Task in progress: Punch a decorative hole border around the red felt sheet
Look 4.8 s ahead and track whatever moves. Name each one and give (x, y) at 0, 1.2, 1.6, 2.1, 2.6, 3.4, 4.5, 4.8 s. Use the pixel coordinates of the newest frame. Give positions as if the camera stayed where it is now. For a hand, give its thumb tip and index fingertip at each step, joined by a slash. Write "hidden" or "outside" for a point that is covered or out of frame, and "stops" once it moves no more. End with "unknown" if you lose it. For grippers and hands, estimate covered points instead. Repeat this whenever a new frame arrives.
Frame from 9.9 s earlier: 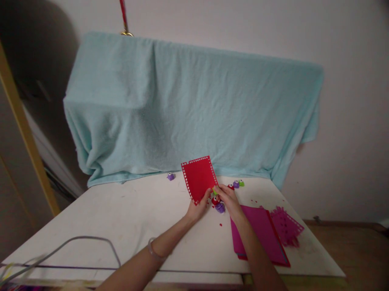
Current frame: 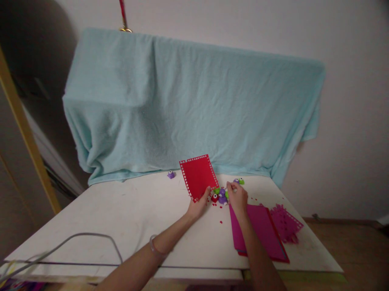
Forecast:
red sheet with punched border: (199, 177) (200, 176) (204, 196) (196, 223) stops
left hand: (209, 187)/(207, 183) (219, 185)/(220, 197) (216, 235)/(215, 253) (193, 248)/(193, 242) (189, 244)/(189, 243) (191, 237)/(189, 240) (183, 245)/(183, 235) (186, 245)/(183, 235)
right hand: (229, 183)/(228, 187) (230, 194)/(220, 181) (222, 223)/(214, 220) (222, 241)/(216, 244) (210, 241)/(207, 242) (207, 236)/(209, 237) stops

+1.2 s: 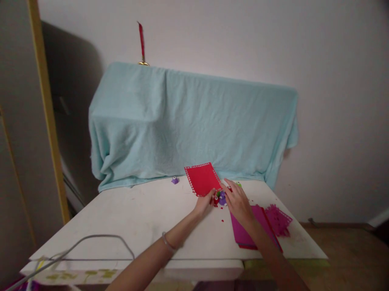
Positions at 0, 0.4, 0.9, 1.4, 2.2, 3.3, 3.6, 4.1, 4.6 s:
red sheet with punched border: (203, 179) (207, 198) (201, 222) stops
left hand: (220, 187)/(221, 198) (220, 227)/(219, 244) (200, 242)/(199, 238) (196, 240)/(196, 240) (197, 235)/(195, 237) (191, 241)/(190, 233) (193, 241)/(190, 234) (194, 241)/(189, 233) (190, 240)/(203, 239)
right hand: (229, 194)/(221, 183) (224, 221)/(216, 218) (224, 237)/(219, 240) (214, 238)/(211, 238) (211, 235)/(213, 235) stops

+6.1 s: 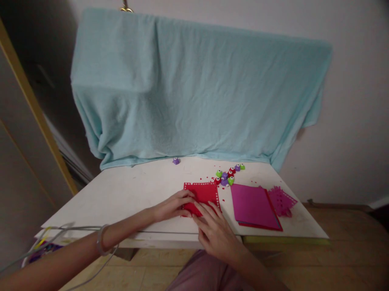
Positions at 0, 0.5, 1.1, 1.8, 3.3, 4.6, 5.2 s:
left hand: (192, 216)/(198, 205) (192, 218)/(200, 206) (189, 215)/(204, 214) (184, 218)/(205, 216) (168, 223)/(185, 215) (170, 228)/(183, 220) (174, 223)/(182, 214)
right hand: (203, 229)/(192, 214) (206, 229)/(198, 217) (229, 229)/(216, 215) (220, 233)/(208, 218) (195, 230)/(186, 216) (222, 228)/(211, 218) (223, 226)/(212, 219)

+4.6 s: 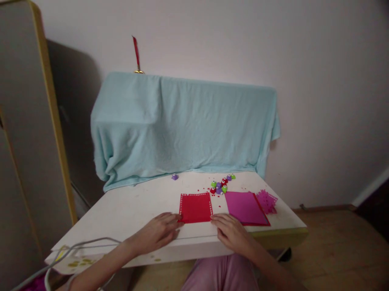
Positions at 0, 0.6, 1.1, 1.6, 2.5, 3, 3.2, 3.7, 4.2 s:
left hand: (175, 234)/(187, 225) (178, 230)/(184, 222) (182, 217)/(184, 213) (186, 223)/(183, 224) (191, 225)/(184, 224) (195, 223)/(187, 217) (192, 226)/(186, 220) (179, 228)/(182, 224) (179, 221)/(185, 218)

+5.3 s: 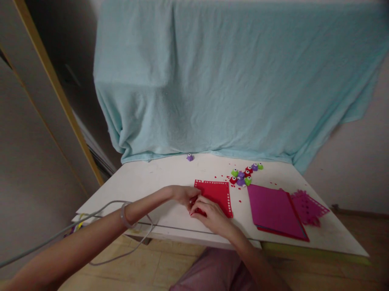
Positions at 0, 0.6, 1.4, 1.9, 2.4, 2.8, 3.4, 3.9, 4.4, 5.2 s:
red punched strip: hidden hidden (208, 224) (210, 218) (215, 232) (224, 232) (234, 239) (237, 236) (259, 226) hidden
left hand: (192, 215)/(195, 204) (194, 218)/(197, 204) (194, 219)/(197, 204) (202, 217)/(198, 202) (203, 218)/(198, 202) (204, 218)/(199, 202) (204, 219)/(199, 202) (203, 219)/(199, 201) (204, 218)/(202, 202) (225, 240)/(231, 220)
right hand: (193, 216)/(192, 215) (199, 226)/(200, 223) (208, 226)/(207, 223) (213, 217)/(207, 210) (214, 224)/(214, 222) (223, 224)/(216, 209) (233, 228)/(232, 228) (237, 223)/(237, 226) (263, 213)/(258, 212) (313, 202)/(310, 202)

